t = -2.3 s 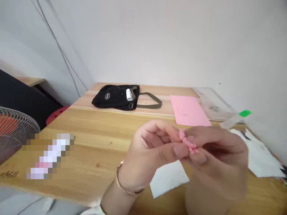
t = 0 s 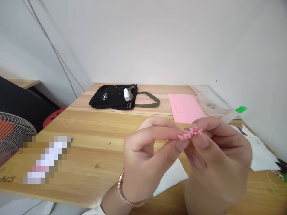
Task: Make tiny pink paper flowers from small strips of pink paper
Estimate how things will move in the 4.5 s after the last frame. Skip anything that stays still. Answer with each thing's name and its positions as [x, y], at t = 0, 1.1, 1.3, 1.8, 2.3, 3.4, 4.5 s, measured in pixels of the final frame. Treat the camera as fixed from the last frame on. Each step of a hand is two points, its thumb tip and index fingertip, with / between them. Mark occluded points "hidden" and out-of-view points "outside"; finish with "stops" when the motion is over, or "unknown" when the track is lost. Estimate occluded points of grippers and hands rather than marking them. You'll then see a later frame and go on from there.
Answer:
tiny rolled pink paper flower: [191, 133] [200, 140] [205, 135] [204, 144] [205, 155] [204, 161] [198, 143]
left hand: [187, 142]/[191, 138] [199, 151]/[204, 138] [202, 149]/[211, 134] [195, 153]/[201, 140] [198, 161]/[203, 156] [194, 165]/[207, 167] [194, 158]/[200, 146]
right hand: [194, 133]/[193, 131] [195, 136]/[203, 135] [198, 134]/[205, 125] unknown

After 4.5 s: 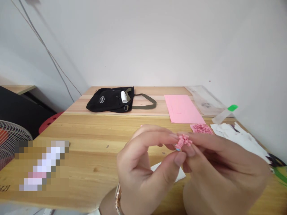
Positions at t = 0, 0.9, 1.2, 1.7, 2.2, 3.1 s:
tiny rolled pink paper flower: [183, 141] [187, 145] [188, 144] [175, 136] [164, 141] [178, 146]
left hand: [180, 154]/[183, 143] [180, 154]/[188, 150] [180, 153]/[188, 147] [174, 151]/[172, 139] unknown

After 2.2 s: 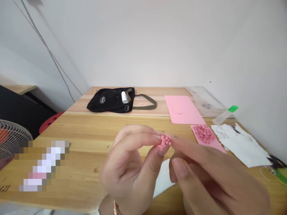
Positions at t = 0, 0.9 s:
tiny rolled pink paper flower: [165, 142] [179, 147]
right hand: [180, 157]/[166, 138] [181, 149]/[178, 146]

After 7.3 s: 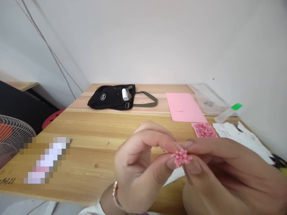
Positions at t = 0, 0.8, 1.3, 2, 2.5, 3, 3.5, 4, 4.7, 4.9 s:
tiny rolled pink paper flower: [182, 158] [189, 168] [184, 158] [175, 143] [178, 145] [184, 147] [176, 141] [154, 119] [150, 133] [150, 132]
blue thread snips: [169, 140] [169, 140] [169, 140] [169, 140] [169, 140] [169, 140] [169, 140] [169, 140] [167, 135] [169, 134]
left hand: [179, 158]/[182, 155] [189, 173]/[198, 165] [183, 159]/[191, 156] [174, 143]/[178, 145] [175, 146]/[181, 146] [178, 150]/[192, 142] [179, 145]/[179, 141] [157, 120]/[155, 121] [153, 134]/[152, 134] [152, 133]/[152, 134]
right hand: [183, 159]/[178, 149] [181, 158]/[189, 157] [183, 149]/[183, 150] [178, 144]/[180, 140] [177, 145]/[181, 141] [181, 141]/[185, 136] [178, 141]/[180, 139] [175, 116]/[171, 116] [168, 138]/[169, 134] [170, 137]/[170, 133]

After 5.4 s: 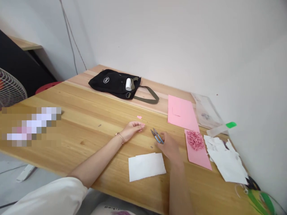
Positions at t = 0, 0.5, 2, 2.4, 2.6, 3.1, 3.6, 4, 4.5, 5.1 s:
blue thread snips: [157, 137] [163, 131] [175, 128] [171, 131] [168, 130] [169, 126] [163, 131] [170, 129] [167, 130] [167, 129]
right hand: [158, 142]/[160, 134] [163, 133]/[164, 131] [177, 127]/[178, 126] [170, 130]/[173, 126] [169, 130]/[171, 126] [174, 127]/[173, 126] [169, 128]/[168, 130] [172, 128]/[171, 130] [170, 128]/[169, 129] [166, 129]/[168, 129]

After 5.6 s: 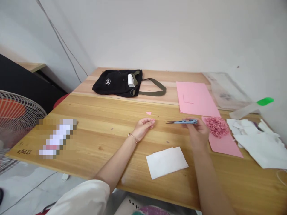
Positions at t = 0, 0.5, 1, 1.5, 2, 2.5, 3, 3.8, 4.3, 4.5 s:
blue thread snips: [184, 122] [181, 120] [177, 119] [171, 118] [171, 117] [170, 117] [166, 118] [176, 119] [182, 129] [178, 131]
right hand: [186, 120]/[188, 118] [185, 120]/[187, 119] [183, 119]/[185, 121] [177, 120]/[177, 120] [176, 120]/[177, 120] [176, 121]/[176, 119] [171, 122]/[170, 120] [181, 122]/[180, 121] [188, 122]/[188, 127] [183, 123]/[183, 127]

